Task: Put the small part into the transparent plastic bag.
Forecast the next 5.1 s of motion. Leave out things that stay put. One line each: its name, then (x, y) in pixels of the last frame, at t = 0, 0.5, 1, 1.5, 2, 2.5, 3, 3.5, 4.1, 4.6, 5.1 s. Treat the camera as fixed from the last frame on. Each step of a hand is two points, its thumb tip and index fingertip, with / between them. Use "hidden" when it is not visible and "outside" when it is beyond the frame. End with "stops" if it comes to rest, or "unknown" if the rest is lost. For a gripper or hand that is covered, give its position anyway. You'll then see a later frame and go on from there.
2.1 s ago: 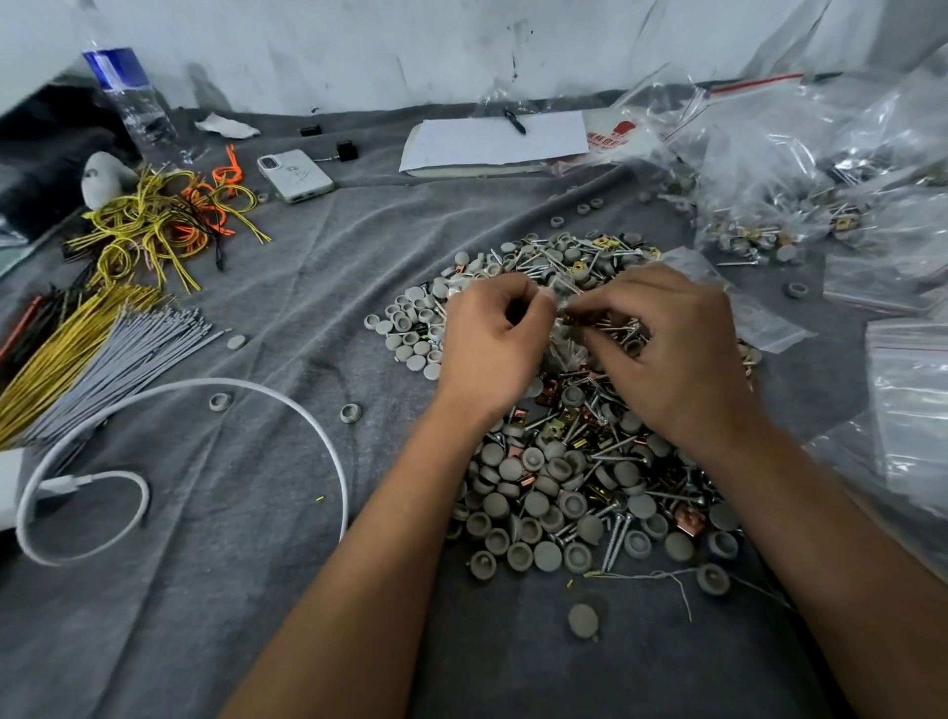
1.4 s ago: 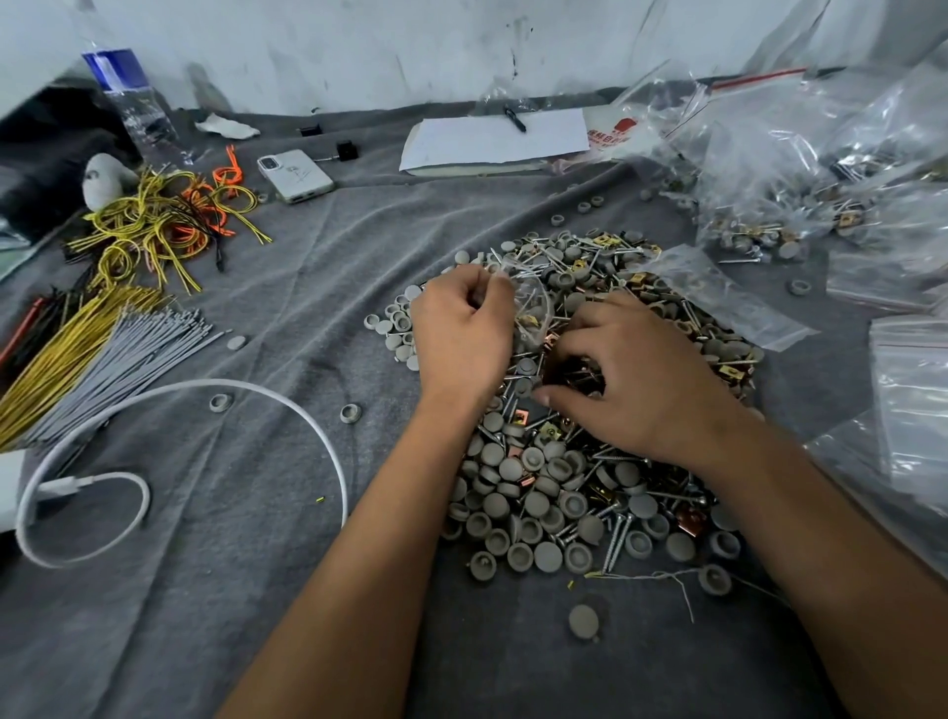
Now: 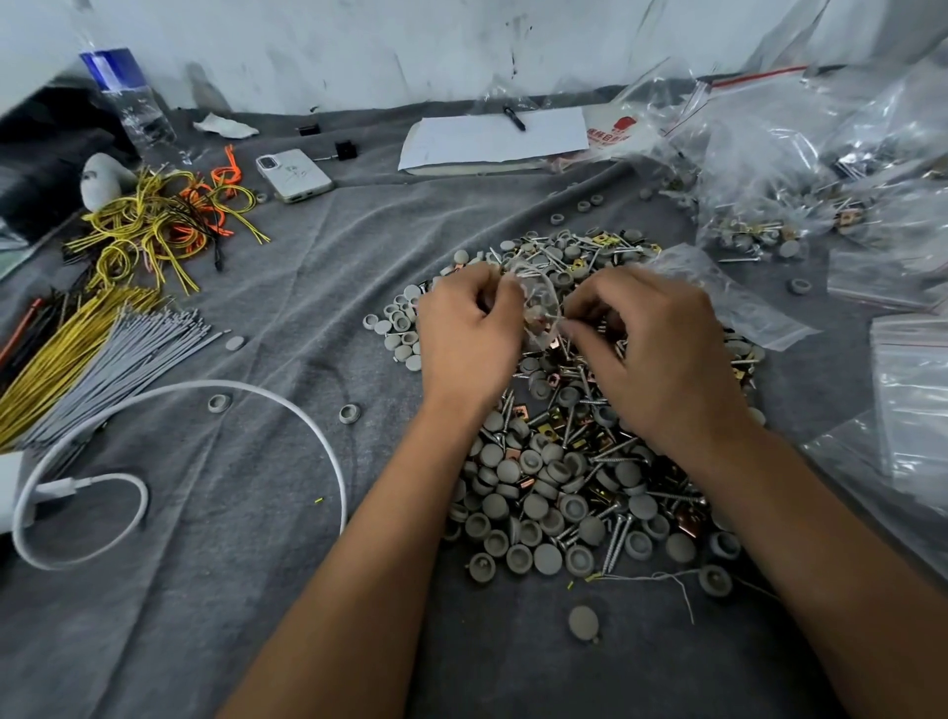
small transparent zip bag: (535, 316) (522, 313) (546, 320) (543, 316) (529, 309) (525, 305) (527, 308) (529, 306) (551, 318) (553, 322) (534, 304)
left hand: (506, 279)/(503, 321) (488, 277)/(484, 317) (521, 283)/(516, 322) (514, 281)/(513, 321) (499, 277)/(488, 321) (493, 275)/(491, 316) (496, 274)/(493, 317) (496, 275)/(494, 316) (524, 278)/(521, 318) (527, 279)/(528, 317) (500, 274)/(498, 315)
right hand: (563, 327)/(571, 315) (507, 420)/(504, 403) (566, 302)/(581, 299) (568, 302)/(576, 287) (540, 393)/(554, 346) (553, 339)/(540, 305) (554, 349)/(552, 304) (562, 338)/(554, 310) (572, 297)/(574, 280) (573, 317)/(571, 296) (609, 304)/(620, 307)

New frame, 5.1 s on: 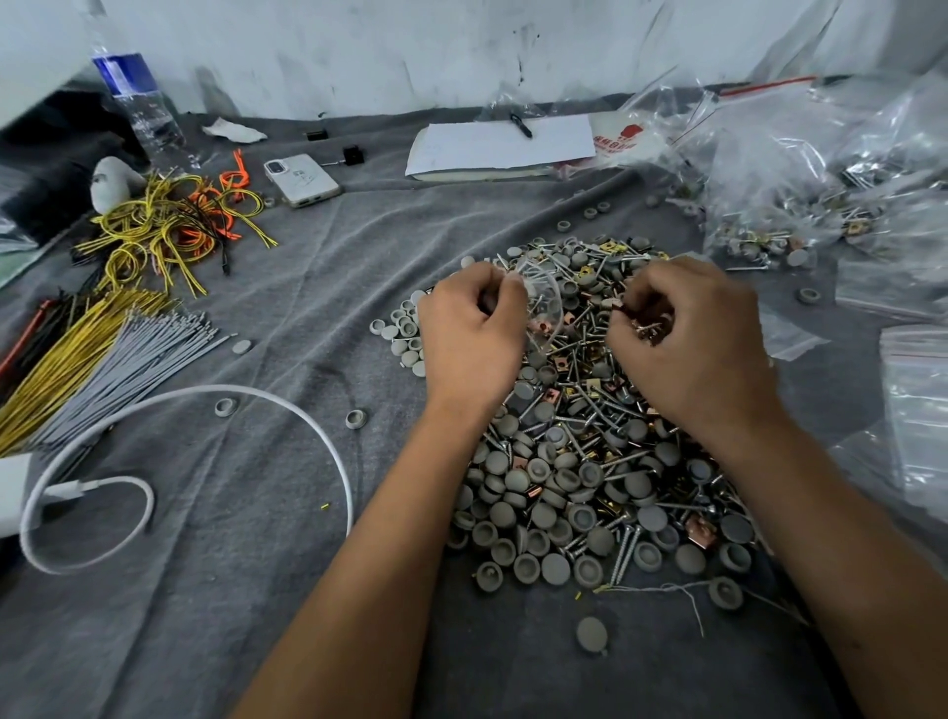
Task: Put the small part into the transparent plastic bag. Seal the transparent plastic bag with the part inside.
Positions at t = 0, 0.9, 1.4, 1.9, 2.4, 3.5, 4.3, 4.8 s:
small transparent zip bag: (542, 311) (543, 310) (542, 312) (562, 321) (544, 306) (587, 293) (623, 276) (588, 295)
left hand: (508, 281)/(507, 322) (508, 281)/(506, 322) (507, 282)/(506, 322) (533, 285)/(537, 324) (499, 266)/(514, 296) (593, 317)/(554, 272) (556, 315)/(567, 325) (546, 282)/(539, 290)
right hand: (618, 312)/(629, 315) (581, 345)/(585, 304) (569, 364)/(576, 332) (579, 299)/(585, 279) (584, 288)/(585, 281) (606, 235)/(622, 206) (680, 198)/(670, 197) (602, 256)/(587, 276)

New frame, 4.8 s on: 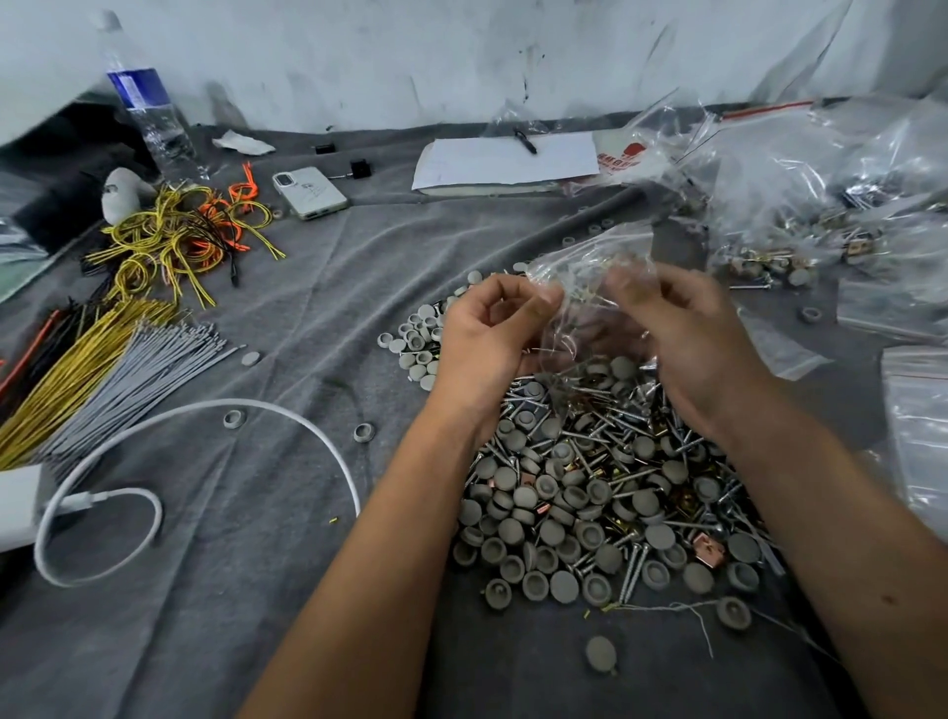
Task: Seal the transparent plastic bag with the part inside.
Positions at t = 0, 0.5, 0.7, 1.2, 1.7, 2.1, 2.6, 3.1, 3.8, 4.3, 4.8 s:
small transparent zip bag: (595, 314) (580, 336) (581, 367) (581, 375) (585, 376) (583, 378) (584, 380) (584, 381) (579, 375) (584, 376) (588, 372)
left hand: (554, 300)/(547, 308) (503, 283)/(522, 291) (528, 290)/(533, 304) (577, 302)/(544, 289) (575, 306)/(546, 294) (578, 311)/(550, 293) (581, 314)/(550, 297) (578, 315)/(548, 295) (557, 303)/(515, 283) (565, 307)/(526, 285) (555, 300)/(515, 286)
right hand: (611, 277)/(594, 296) (595, 318)/(586, 323) (610, 285)/(598, 296) (612, 279)/(600, 282) (599, 290)/(593, 291) (598, 290)/(596, 288) (594, 293)/(591, 292) (592, 296)/(584, 296) (608, 285)/(601, 292) (596, 295)/(597, 292) (603, 289)/(604, 285)

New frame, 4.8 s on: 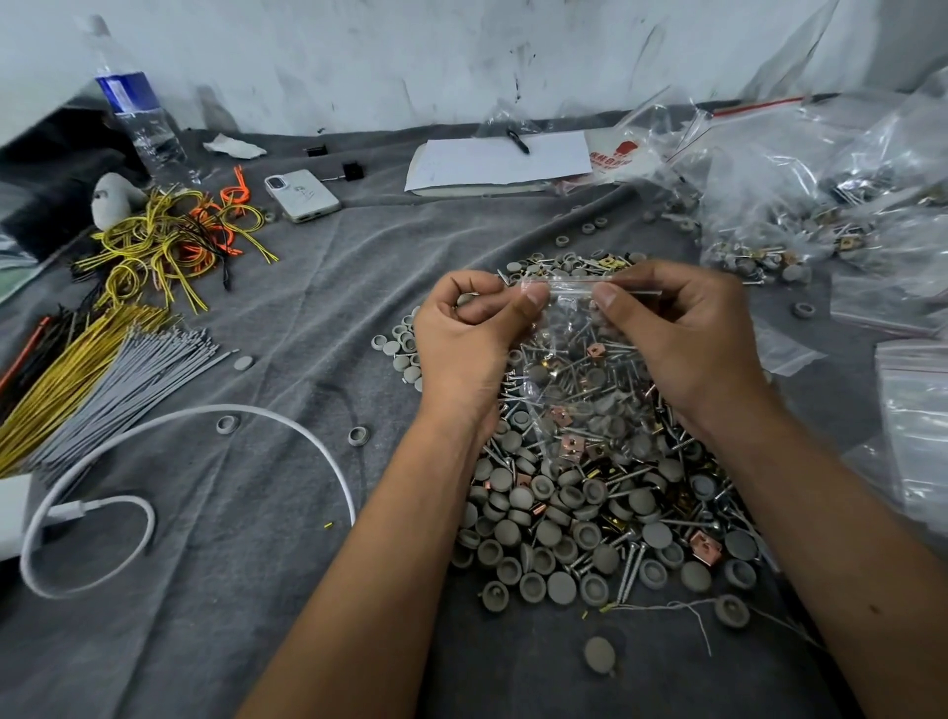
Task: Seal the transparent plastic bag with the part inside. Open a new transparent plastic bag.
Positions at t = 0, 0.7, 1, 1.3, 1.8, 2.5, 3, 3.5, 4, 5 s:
small transparent zip bag: (582, 371) (579, 381) (579, 381) (574, 378) (580, 382) (654, 302) (787, 216) (771, 227) stops
small transparent zip bag: (776, 345) (776, 345) (776, 345) (776, 345) (776, 345) (776, 345) (767, 350) (688, 255) (380, 174) (528, 285)
left hand: (549, 299)/(508, 286) (567, 312)/(528, 294) (562, 314)/(526, 294) (559, 306)/(519, 290) (570, 319)/(539, 298) (645, 266)/(593, 227) (834, 288)/(784, 269) (685, 249)/(682, 259) (407, 192)/(370, 224) (614, 364)/(571, 342)
right hand: (596, 287)/(597, 284) (580, 302)/(578, 297) (582, 304)/(580, 302) (592, 295)/(586, 294) (586, 296)/(581, 297) (686, 237)/(674, 251) (851, 200)/(852, 203) (832, 210)/(845, 191) (536, 273)/(523, 305) (578, 314)/(587, 327)

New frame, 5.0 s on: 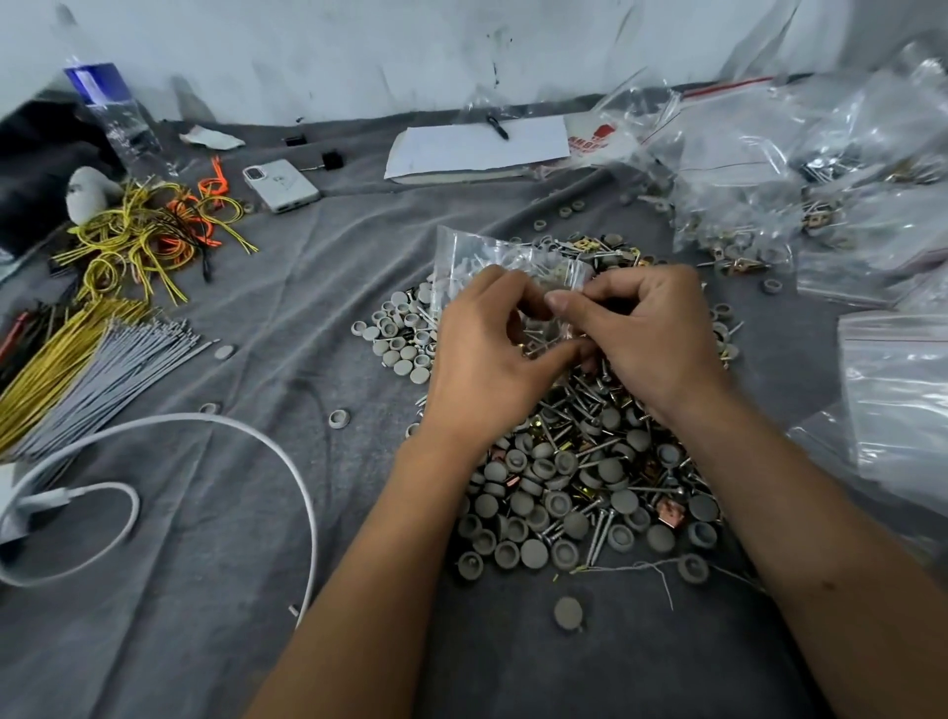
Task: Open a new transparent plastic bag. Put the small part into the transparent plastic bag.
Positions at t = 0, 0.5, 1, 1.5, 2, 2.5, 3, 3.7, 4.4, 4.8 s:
small transparent zip bag: (501, 267) (556, 286) (550, 292) (552, 292) (556, 289) (554, 283) (541, 288) (541, 283) (469, 323) (499, 323)
left hand: (584, 341)/(542, 321) (555, 317)/(560, 323) (562, 319)/(546, 284) (546, 308)/(548, 309) (553, 306)/(555, 309) (547, 302)/(540, 332) (507, 285)/(504, 312) (511, 313)/(491, 337) (445, 328)/(453, 313) (483, 309)/(479, 327)
right hand: (547, 293)/(556, 306) (553, 281)/(559, 311) (559, 296)/(553, 303) (565, 293)/(556, 302) (568, 288)/(564, 304) (563, 296)/(564, 310) (580, 297)/(584, 310) (573, 299)/(591, 287) (493, 422)/(469, 404) (523, 333)/(524, 318)

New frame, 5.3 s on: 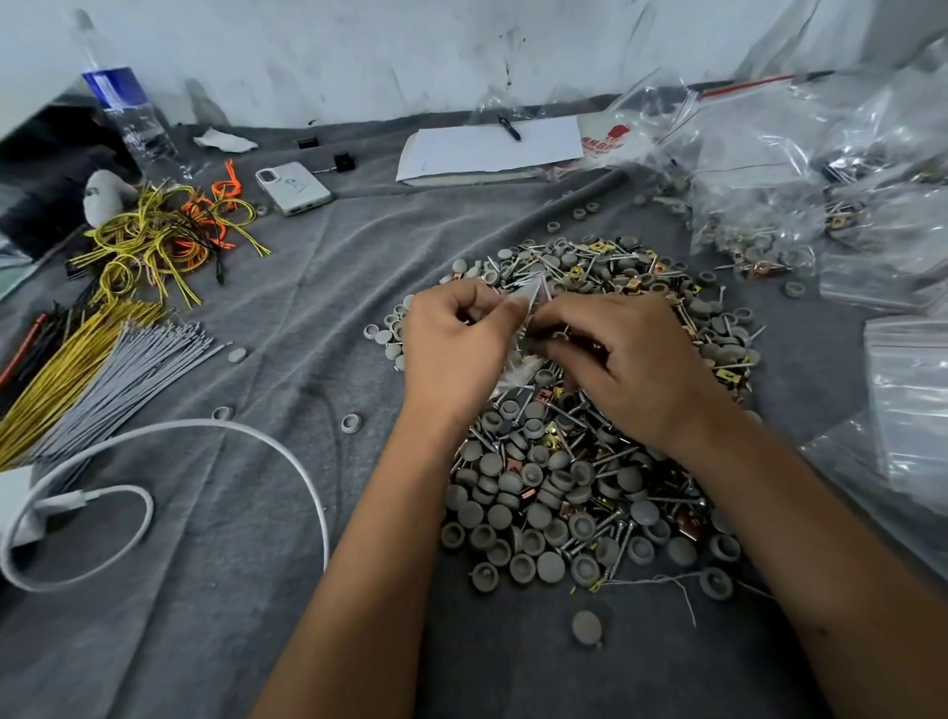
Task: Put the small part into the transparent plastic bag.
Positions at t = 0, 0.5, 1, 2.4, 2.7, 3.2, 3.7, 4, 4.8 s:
small transparent zip bag: (521, 326) (528, 325) (526, 327) (528, 326) (527, 328) (539, 339) (540, 337) (510, 324) (472, 309)
left hand: (518, 296)/(515, 326) (513, 297)/(504, 328) (509, 297)/(500, 324) (518, 295)/(513, 325) (513, 293)/(508, 324) (531, 301)/(525, 329) (534, 298)/(529, 327) (495, 288)/(493, 316) (456, 294)/(472, 278)
right hand: (541, 343)/(530, 325) (553, 321)/(555, 304) (525, 435)/(519, 422) (529, 374)/(538, 367) (521, 441)/(516, 434) (563, 333)/(563, 315) (563, 335)/(562, 316) (537, 375)/(540, 357) (516, 403)/(523, 384)

